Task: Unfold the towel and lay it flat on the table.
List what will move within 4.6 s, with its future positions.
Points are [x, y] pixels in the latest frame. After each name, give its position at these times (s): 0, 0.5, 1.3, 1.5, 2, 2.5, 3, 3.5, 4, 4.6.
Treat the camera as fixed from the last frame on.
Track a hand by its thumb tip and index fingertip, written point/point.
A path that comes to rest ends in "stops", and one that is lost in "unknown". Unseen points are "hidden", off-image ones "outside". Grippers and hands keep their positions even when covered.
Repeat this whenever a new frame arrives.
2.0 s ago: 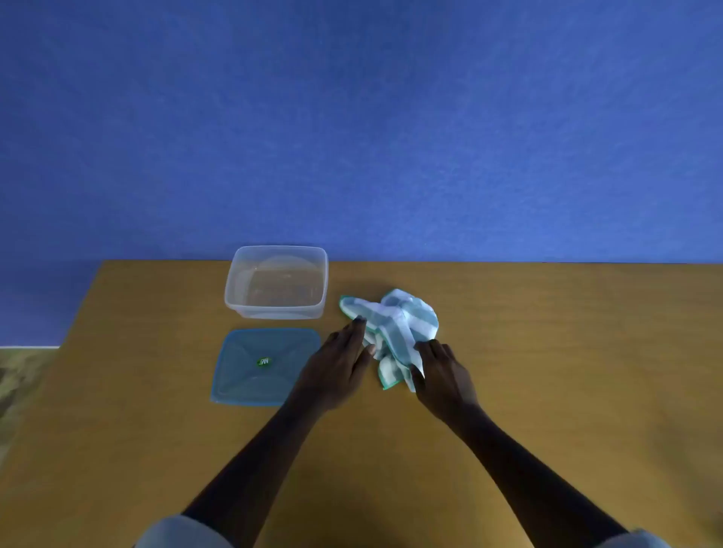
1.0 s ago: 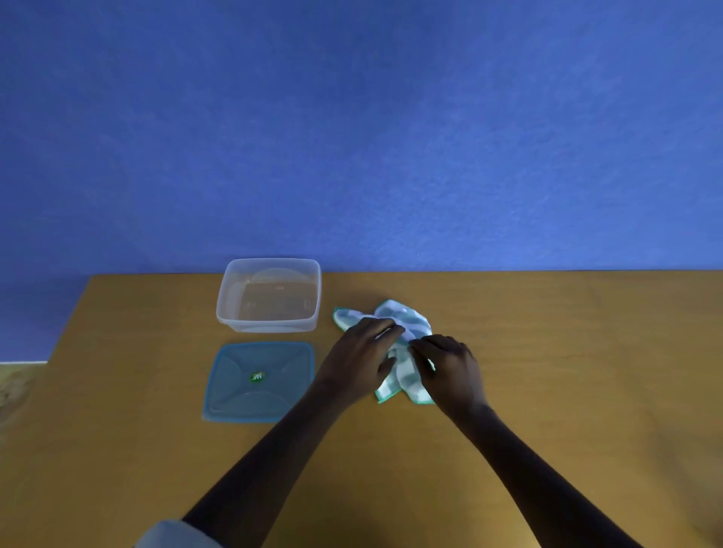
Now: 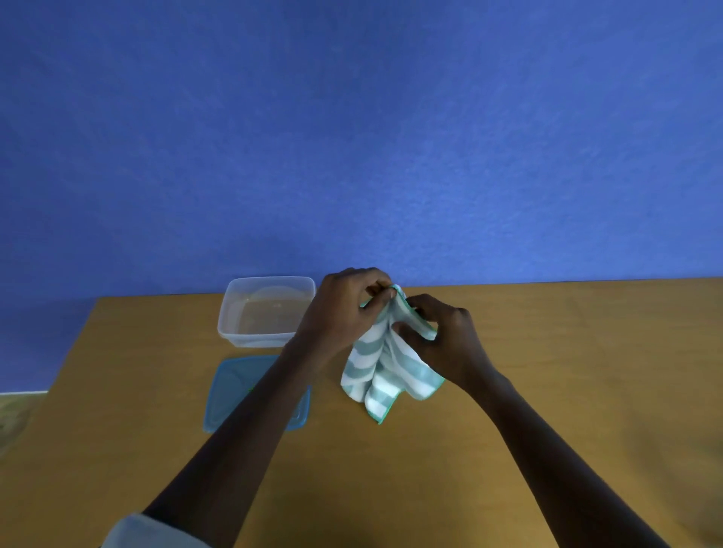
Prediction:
green and white striped towel: [387, 357] [400, 363] [396, 360] [387, 362] [377, 359] [375, 351] [357, 318] [398, 308] [418, 293] [425, 259]
left hand: [390, 289]/[388, 286] [394, 294]/[407, 283] [414, 312]/[415, 292] [394, 296]/[396, 288] [390, 277]/[398, 269] [374, 249]/[377, 248] [288, 209]/[298, 213] [265, 189]/[255, 230] [280, 183]/[284, 183] [318, 158]/[319, 158]
right hand: [399, 326]/[403, 313] [404, 292]/[404, 283] [412, 301]/[411, 285] [409, 312]/[423, 283] [403, 287]/[407, 287] [401, 289]/[408, 284] [454, 294]/[464, 294] [536, 234]/[543, 230] [597, 196]/[585, 191] [573, 159]/[567, 156]

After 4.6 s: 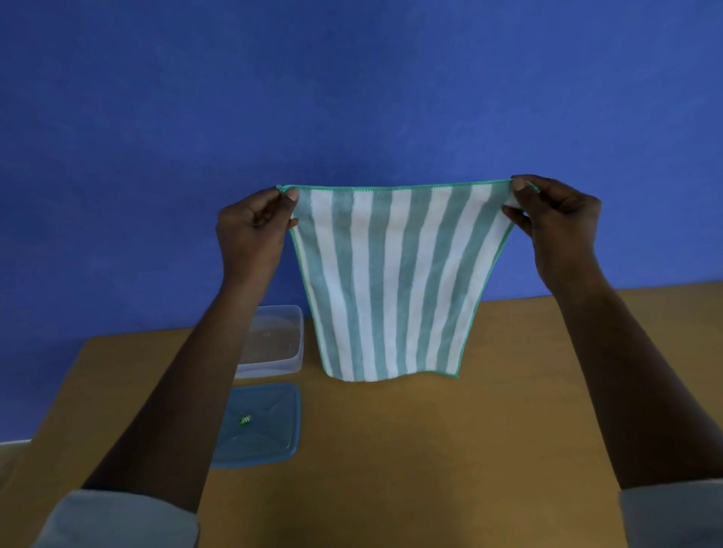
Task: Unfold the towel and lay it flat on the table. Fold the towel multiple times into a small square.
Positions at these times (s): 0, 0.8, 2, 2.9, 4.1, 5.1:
green and white striped towel: [395, 280] [403, 322] [400, 386] [400, 390] [397, 386] [394, 381]
left hand: [292, 195]/[293, 195] [303, 302]/[305, 311] [329, 350]/[338, 347] [342, 373]/[340, 347] [364, 390]/[363, 367] [367, 411]/[370, 394]
right hand: [516, 185]/[511, 183] [516, 272]/[517, 273] [455, 325]/[466, 334] [458, 358]/[445, 353] [393, 404]/[398, 384] [400, 416]/[393, 390]

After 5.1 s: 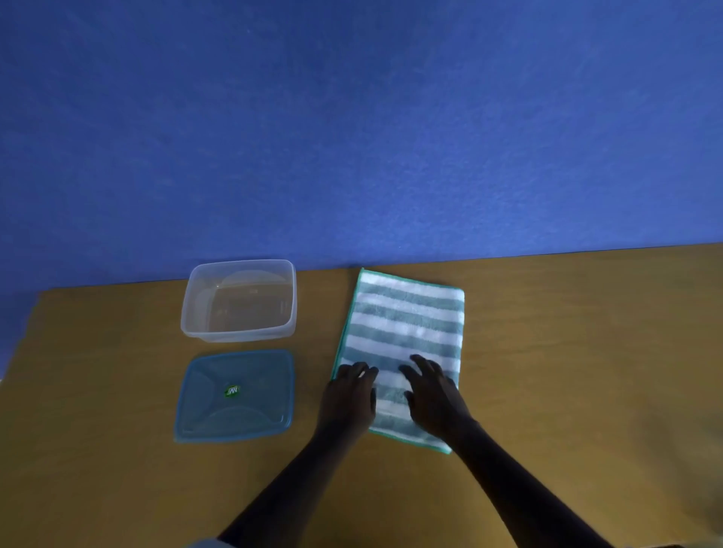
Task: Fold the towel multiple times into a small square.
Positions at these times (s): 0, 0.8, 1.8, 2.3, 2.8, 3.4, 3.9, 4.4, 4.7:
green and white striped towel: [401, 353] [396, 365] [400, 352] [398, 338] [400, 338] [391, 371] [391, 363] stops
left hand: [370, 388]/[374, 367] [344, 413]/[323, 394] [340, 383]/[345, 372] [344, 365]/[338, 364] [343, 352]/[339, 353] [341, 362]/[327, 354] [342, 370]/[337, 342] [341, 378]/[329, 331] [342, 379]/[329, 334]
right hand: [407, 392]/[400, 362] [447, 408]/[449, 391] [463, 385]/[456, 380] [442, 376]/[452, 365] [474, 355]/[469, 376] [455, 361]/[452, 379] [445, 333]/[447, 336] [456, 360]/[441, 341] [452, 363]/[439, 340]

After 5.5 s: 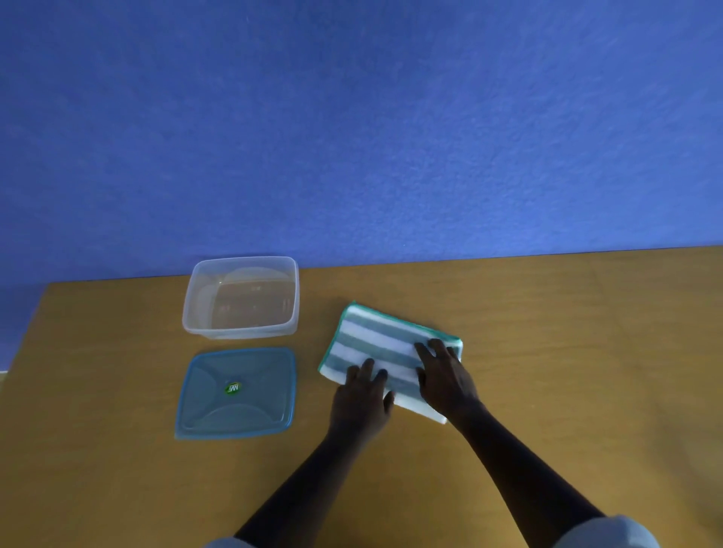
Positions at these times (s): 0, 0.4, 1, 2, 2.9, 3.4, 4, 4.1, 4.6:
green and white striped towel: [391, 359] [388, 368] [389, 377] [392, 360] [391, 360] [390, 358] [388, 357] [387, 356] [334, 309]
left hand: [392, 391]/[383, 368] [361, 389]/[367, 358] [355, 405]/[338, 398] [381, 434]/[369, 373] [358, 363]/[351, 369] [356, 347]/[347, 360] [358, 343]/[350, 352] [359, 338]/[356, 353] [300, 290]/[311, 294]
right hand: [419, 370]/[418, 344] [407, 393]/[414, 382] [426, 397]/[413, 373] [417, 390]/[415, 383] [422, 356]/[425, 360] [422, 347]/[427, 366] [417, 347]/[428, 345] [417, 348]/[426, 349] [365, 296]/[354, 300]

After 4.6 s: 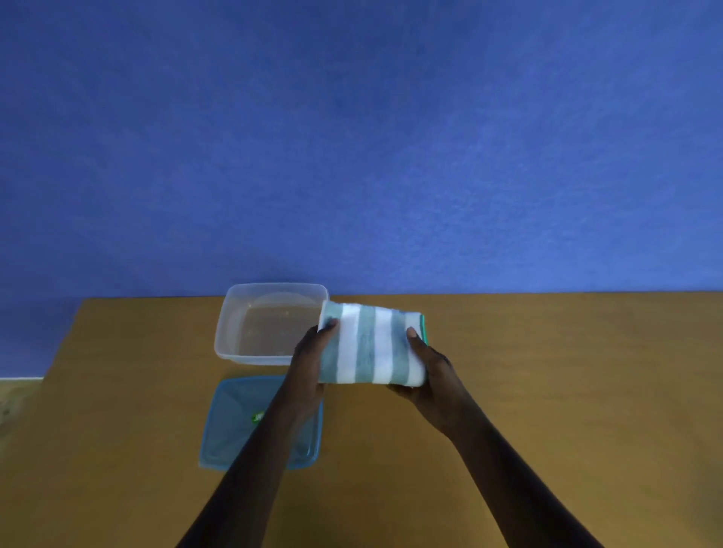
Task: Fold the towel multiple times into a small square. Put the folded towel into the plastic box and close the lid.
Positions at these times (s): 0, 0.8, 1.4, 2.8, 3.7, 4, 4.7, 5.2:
green and white striped towel: [372, 345] [270, 312] [274, 323] [273, 329] stops
blue plastic lid: [258, 420] [258, 420] [258, 420] [258, 420] [258, 425] [257, 385] [275, 317] [274, 315]
left hand: [338, 323]/[347, 327] [242, 318]/[251, 307] [263, 331]/[263, 308] [214, 345]/[206, 332] [200, 415]/[205, 406] [193, 377]/[194, 369] [215, 307]/[224, 313] [215, 300]/[219, 298]
right hand: [404, 333]/[389, 335] [305, 324]/[290, 306] [290, 336]/[285, 315] [323, 343]/[318, 334] [314, 409]/[311, 399] [323, 360]/[320, 359] [333, 297]/[329, 297] [328, 292]/[326, 297]

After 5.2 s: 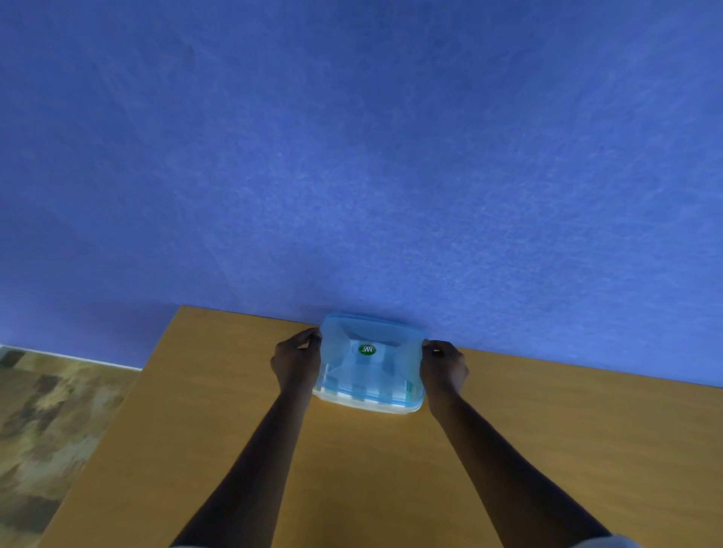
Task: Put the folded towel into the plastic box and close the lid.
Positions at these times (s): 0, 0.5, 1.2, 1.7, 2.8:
left hand: [315, 333]/[318, 330] [310, 343]/[314, 347] [314, 344]/[311, 367] [311, 345]/[314, 370] [315, 343]/[312, 327]
right hand: [429, 342]/[424, 347] [425, 345]/[426, 353] [423, 349]/[421, 376] [422, 348]/[420, 377] [419, 345]/[426, 322]

